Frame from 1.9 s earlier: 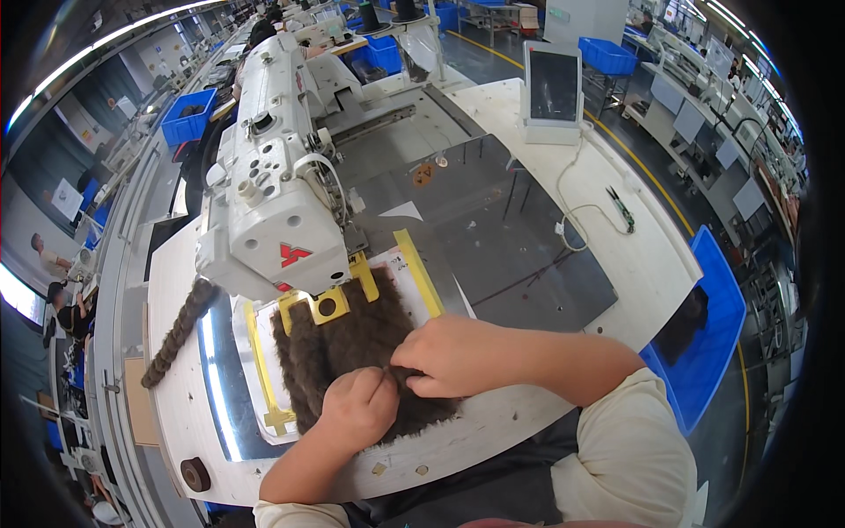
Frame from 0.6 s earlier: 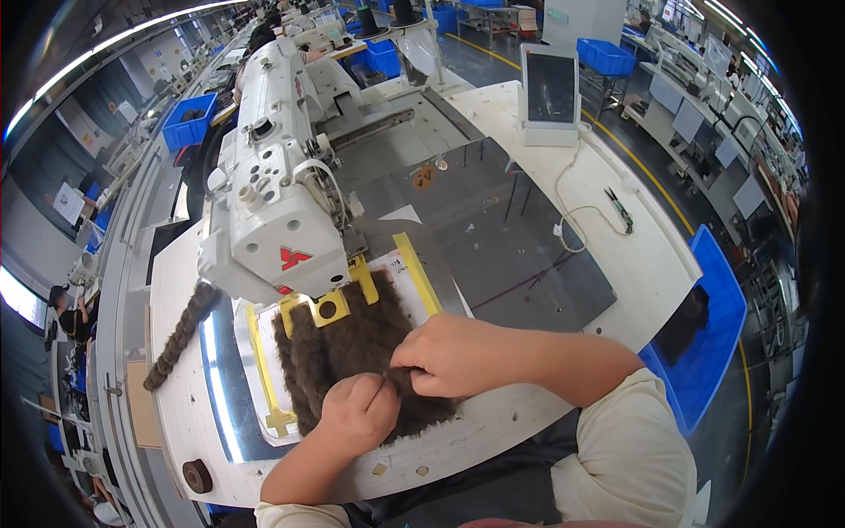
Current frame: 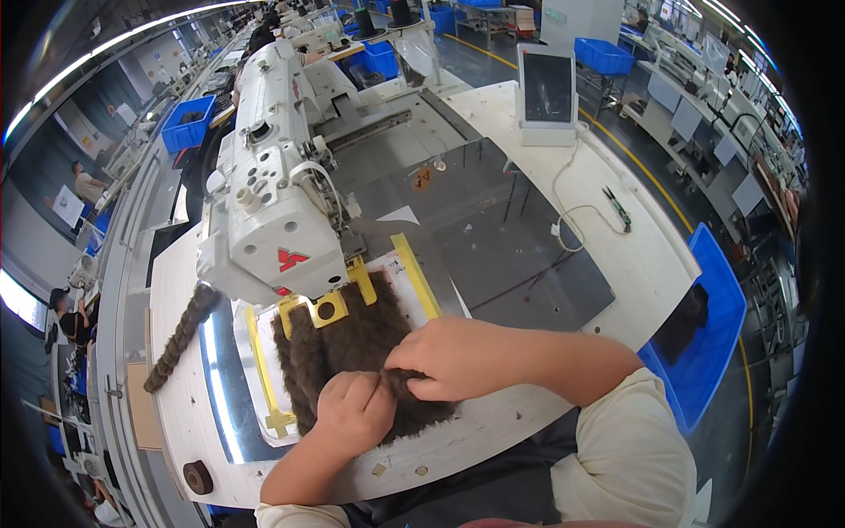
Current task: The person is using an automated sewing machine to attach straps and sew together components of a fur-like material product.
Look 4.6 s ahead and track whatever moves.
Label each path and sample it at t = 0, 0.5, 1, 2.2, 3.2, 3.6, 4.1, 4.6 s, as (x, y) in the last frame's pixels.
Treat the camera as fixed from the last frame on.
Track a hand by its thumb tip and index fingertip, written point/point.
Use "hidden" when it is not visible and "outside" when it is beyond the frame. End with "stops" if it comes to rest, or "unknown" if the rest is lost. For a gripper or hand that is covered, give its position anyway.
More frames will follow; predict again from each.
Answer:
twisted brown fur strap: (314, 385) (310, 382) (311, 382) (312, 382) (311, 382) (314, 386) (317, 382) (380, 383)
left hand: (386, 389)/(385, 379) (383, 392)/(384, 387) (381, 393)/(380, 390) (396, 413)/(391, 391) (376, 411)/(380, 399) (392, 419)/(387, 409) (404, 423)/(406, 415) (383, 392)/(375, 382)
right hand: (417, 382)/(401, 370) (427, 379)/(407, 376) (424, 380)/(396, 375) (427, 391)/(406, 389) (418, 404)/(397, 402) (394, 419)/(408, 428) (442, 429)/(433, 430) (401, 396)/(402, 367)

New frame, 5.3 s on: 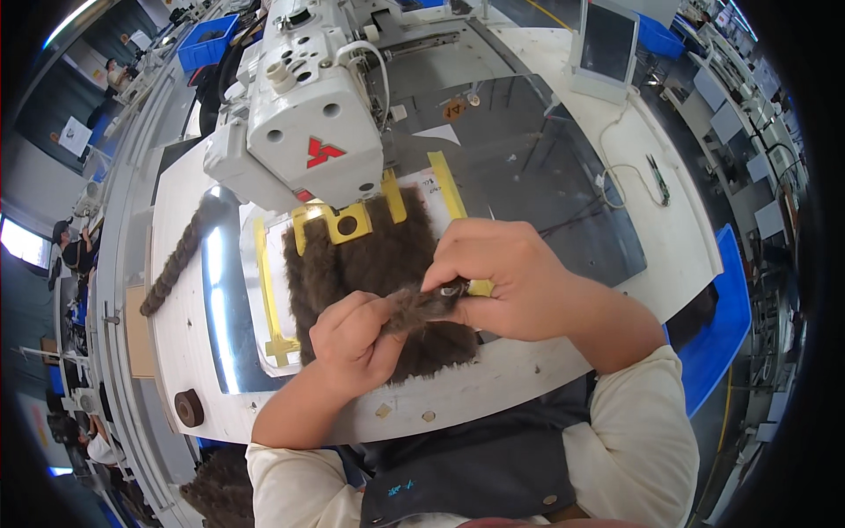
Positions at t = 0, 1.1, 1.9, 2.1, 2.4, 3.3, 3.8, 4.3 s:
brown fur panel: (378, 280) (378, 280) (381, 303) (385, 305) (382, 305) stops
twisted brown fur strap: (403, 310) (413, 273) (396, 302) (395, 303) (389, 304) (397, 295) (402, 301) (401, 302)
left hand: (401, 321)/(402, 302) (416, 293)/(403, 286) (372, 259)/(389, 233) (369, 251)/(381, 228) (370, 246)/(380, 224) (375, 240)/(378, 232) (373, 250)/(380, 235) (375, 249)/(381, 229)
right hand: (443, 314)/(432, 290) (434, 255)/(436, 236) (388, 216)/(400, 199) (388, 209)/(396, 194) (390, 201)/(395, 192) (394, 195)/(399, 189) (398, 199)/(401, 189) (410, 200)/(403, 189)

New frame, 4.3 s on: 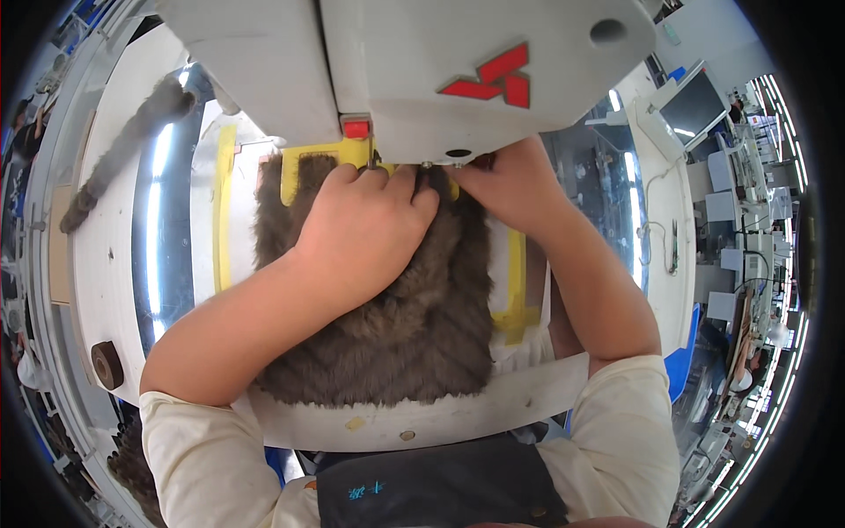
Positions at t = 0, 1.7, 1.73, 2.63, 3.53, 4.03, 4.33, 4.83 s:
brown fur panel: (376, 297) (384, 297) (383, 298) (385, 286) (373, 273) (375, 278) (375, 278) (378, 287)
twisted brown fur strap: (409, 300) (422, 300) (423, 303) (425, 312) (413, 293) (384, 281) (382, 281) (382, 292)
left hand: (395, 219)/(410, 194) (400, 238)/(416, 202) (399, 241)/(418, 202) (402, 256)/(438, 206) (381, 235)/(409, 185) (367, 227)/(392, 201) (367, 227)/(386, 206) (359, 247)/(389, 222)
right hand: (462, 170)/(454, 150) (479, 194)/(446, 183) (478, 192)/(445, 181) (488, 174)/(462, 164) (467, 149)/(454, 132) (455, 215)/(430, 194) (443, 217)/(417, 195) (444, 229)/(416, 211)

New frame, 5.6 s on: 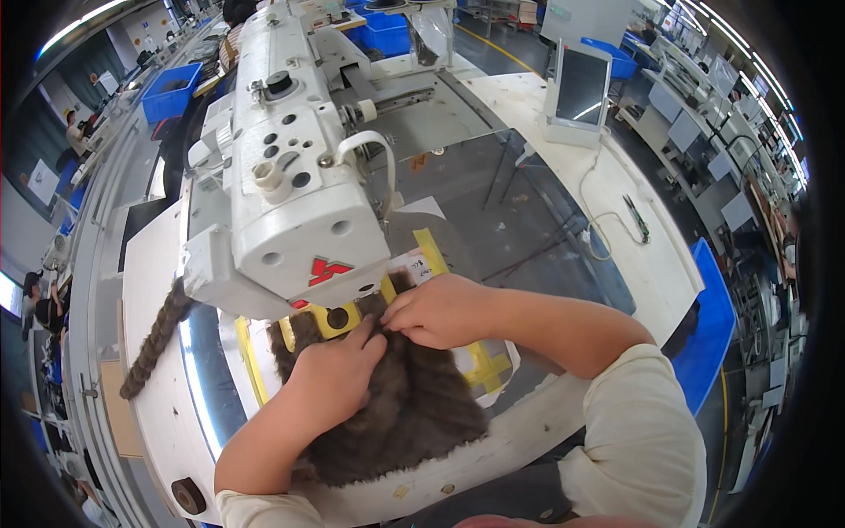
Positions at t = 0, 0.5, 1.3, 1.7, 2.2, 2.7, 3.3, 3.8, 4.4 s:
brown fur panel: (385, 392) (385, 388) (447, 368) (559, 362) (738, 326) (708, 303) hidden hidden hidden
twisted brown fur strap: (385, 396) (388, 392) (442, 365) (533, 348) (726, 320) (707, 292) hidden hidden hidden
left hand: (359, 386)/(374, 345) (362, 384)/(373, 341) (413, 407)/(418, 392) (442, 434)/(441, 387) (411, 396)/(421, 361) (411, 408)/(416, 376) outside/(640, 520) outside outside
right hand: (410, 331)/(397, 330) (415, 326)/(399, 323) (473, 322)/(475, 299) (613, 329)/(610, 309) (766, 308)/(768, 294) (737, 308)/(737, 311) (675, 247)/(675, 238) (506, 305)/(497, 290) (466, 314)/(463, 310)

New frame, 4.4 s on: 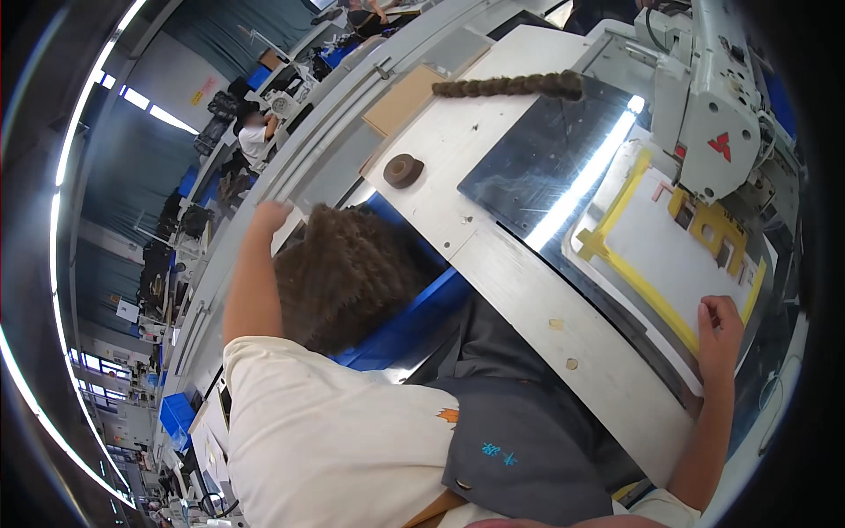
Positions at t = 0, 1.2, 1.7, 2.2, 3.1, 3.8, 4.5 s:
brown fur panel with black tabs: (341, 264) (341, 264) (341, 264) (345, 266) (494, 151) (709, 328) (625, 363)
left hand: (292, 209)/(279, 216) (294, 230)/(287, 225) (294, 232)/(284, 217) (304, 251)/(294, 244) (495, 81)/(428, 25) (674, 257)/(680, 215) (648, 271)/(660, 265)
right hand: (708, 308)/(708, 306) (696, 323)/(697, 319) (695, 323)/(696, 319) (695, 321)/(695, 318) (676, 322)/(684, 301) (735, 371)/(766, 350) (695, 357)/(695, 343)

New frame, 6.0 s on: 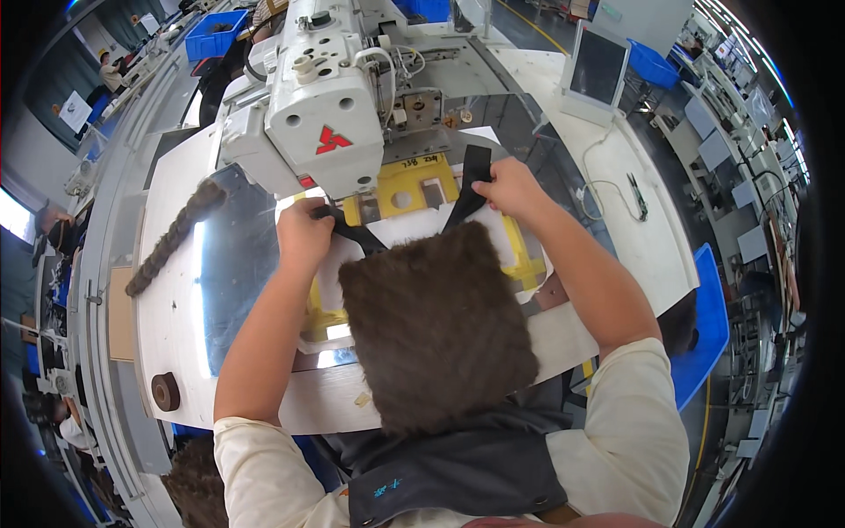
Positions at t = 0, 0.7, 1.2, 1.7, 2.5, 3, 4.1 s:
brown fur panel with black tabs: (438, 326) (430, 307) (433, 306) (435, 313) (427, 292) (429, 283) (420, 283)
left hand: (327, 218)/(320, 204) (323, 183)/(312, 167) (354, 270)/(336, 249) (354, 282)/(367, 242) (347, 252)/(346, 234) (342, 232)/(341, 215) (341, 247)/(339, 243)
right hand: (474, 188)/(490, 196) (462, 143)/(465, 141) (485, 229)/(484, 212) (481, 256)/(474, 227) (475, 232)/(472, 210) (470, 210)/(467, 191) (476, 221)/(470, 189)

